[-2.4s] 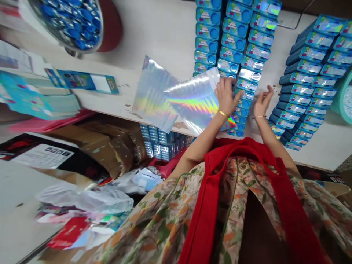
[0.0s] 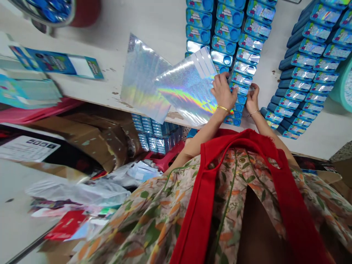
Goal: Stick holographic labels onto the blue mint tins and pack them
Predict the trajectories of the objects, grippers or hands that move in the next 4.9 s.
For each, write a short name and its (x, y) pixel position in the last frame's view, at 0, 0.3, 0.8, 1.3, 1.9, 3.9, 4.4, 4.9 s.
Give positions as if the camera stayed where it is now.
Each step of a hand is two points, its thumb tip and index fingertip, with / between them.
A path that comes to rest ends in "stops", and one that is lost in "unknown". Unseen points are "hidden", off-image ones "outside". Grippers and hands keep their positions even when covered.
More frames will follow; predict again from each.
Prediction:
holographic label strip: hidden hidden hidden (213, 90) (242, 100) hidden hidden hidden
holographic label strip: hidden hidden hidden hidden hidden (211, 98) (240, 108) (238, 105)
left hand: (241, 85)/(232, 76) (196, 62)/(194, 55) (201, 53)/(199, 57) (203, 88)/(200, 93) (238, 94)/(233, 98) (199, 96)/(195, 101) (234, 105)/(231, 107) (238, 102)/(230, 100)

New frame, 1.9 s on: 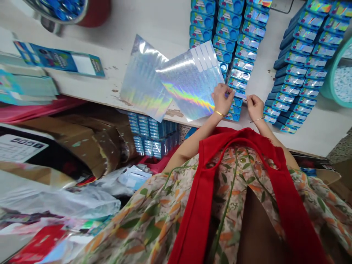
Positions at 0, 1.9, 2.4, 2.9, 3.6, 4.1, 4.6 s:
holographic label strip: hidden (211, 90) (239, 103) (236, 101) hidden hidden hidden
left hand: (236, 89)/(231, 94) (200, 85)/(196, 92) (233, 100)/(230, 102) (236, 97)/(228, 96) (184, 47)/(178, 44) (188, 59)/(186, 63) (199, 94)/(194, 99)
right hand: (247, 94)/(247, 102) (229, 66)/(217, 79) (245, 103)/(247, 109) (242, 101)/(244, 105) (201, 62)/(198, 56) (193, 62)/(194, 59) (221, 81)/(213, 91)

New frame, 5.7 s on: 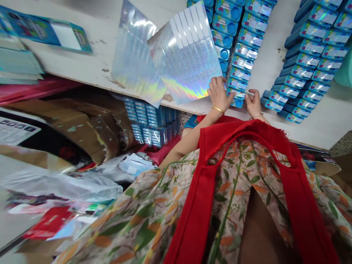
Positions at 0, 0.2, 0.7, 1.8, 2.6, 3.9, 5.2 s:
holographic label sheet: (186, 55) (186, 55) (191, 64) (186, 60) (186, 60) (186, 60) (206, 66)
row of blue mint tins: (246, 52) (246, 52) (246, 52) (246, 52) (246, 52) (253, 46) (287, 41)
holographic label strip: hidden hidden hidden (232, 96) (238, 102) hidden hidden
left hand: (239, 88)/(227, 81) (241, 88)/(230, 82) (171, 21)/(170, 20) (225, 95)/(220, 97) (237, 97)/(230, 99) (239, 109)/(249, 84) (186, 28)/(191, 35)
right hand: (244, 92)/(246, 91) (247, 88)/(250, 83) (185, 37)/(181, 29) (238, 94)/(241, 101) (245, 103)/(246, 106) outside (187, 17)/(194, 31)

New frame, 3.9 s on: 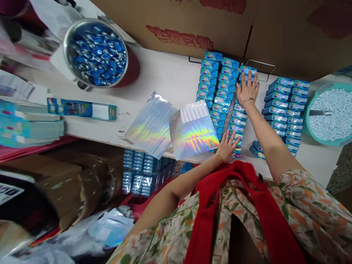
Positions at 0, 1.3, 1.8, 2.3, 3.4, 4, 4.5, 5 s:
holographic label sheet: (193, 131) (207, 132) (216, 128) (217, 130) (217, 130) (215, 129) (217, 131) (216, 132)
row of blue mint tins: (240, 114) (263, 111) stops
holographic label strip: hidden hidden hidden (202, 103) (232, 66) (228, 60) stops
left hand: (235, 156)/(240, 137) (194, 112)/(196, 113) (208, 111)/(211, 109) (197, 100)/(193, 105) (227, 65)/(219, 55) (203, 108)/(203, 106) (204, 116)/(205, 117) (195, 97)/(192, 102)
right hand: (238, 84)/(243, 72) (195, 108)/(199, 110) (212, 100)/(214, 106) (215, 105)/(211, 105) unknown

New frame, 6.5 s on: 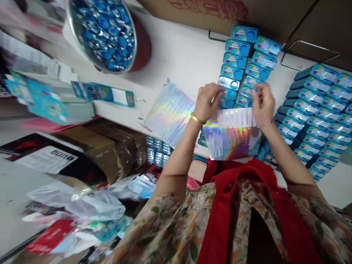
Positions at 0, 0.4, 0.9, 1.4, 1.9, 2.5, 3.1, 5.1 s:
holographic label strip: hidden hidden (208, 125) (238, 101) (261, 75) (259, 73) (261, 71) (261, 71)
left hand: (225, 91)/(228, 92) (215, 112)/(218, 111) (206, 123)/(205, 125) (231, 94)/(226, 98) (256, 68)/(252, 72) (252, 71)/(247, 63) (209, 112)/(209, 111) (256, 80)/(242, 54)
right hand: (253, 90)/(251, 87) (226, 110)/(225, 112) (227, 108)/(224, 110) (247, 102)/(247, 110) (271, 75)/(268, 87) (266, 75)/(267, 82) (211, 109)/(214, 110) unknown

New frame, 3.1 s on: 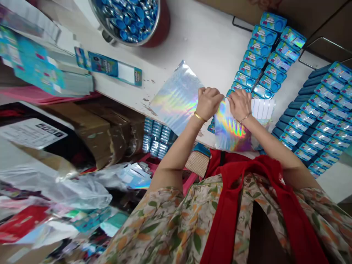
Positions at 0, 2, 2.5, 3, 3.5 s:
left hand: (223, 100)/(223, 100) (272, 74)/(263, 47) (214, 101)/(216, 95) (216, 105)/(219, 103) (204, 110)/(202, 112)

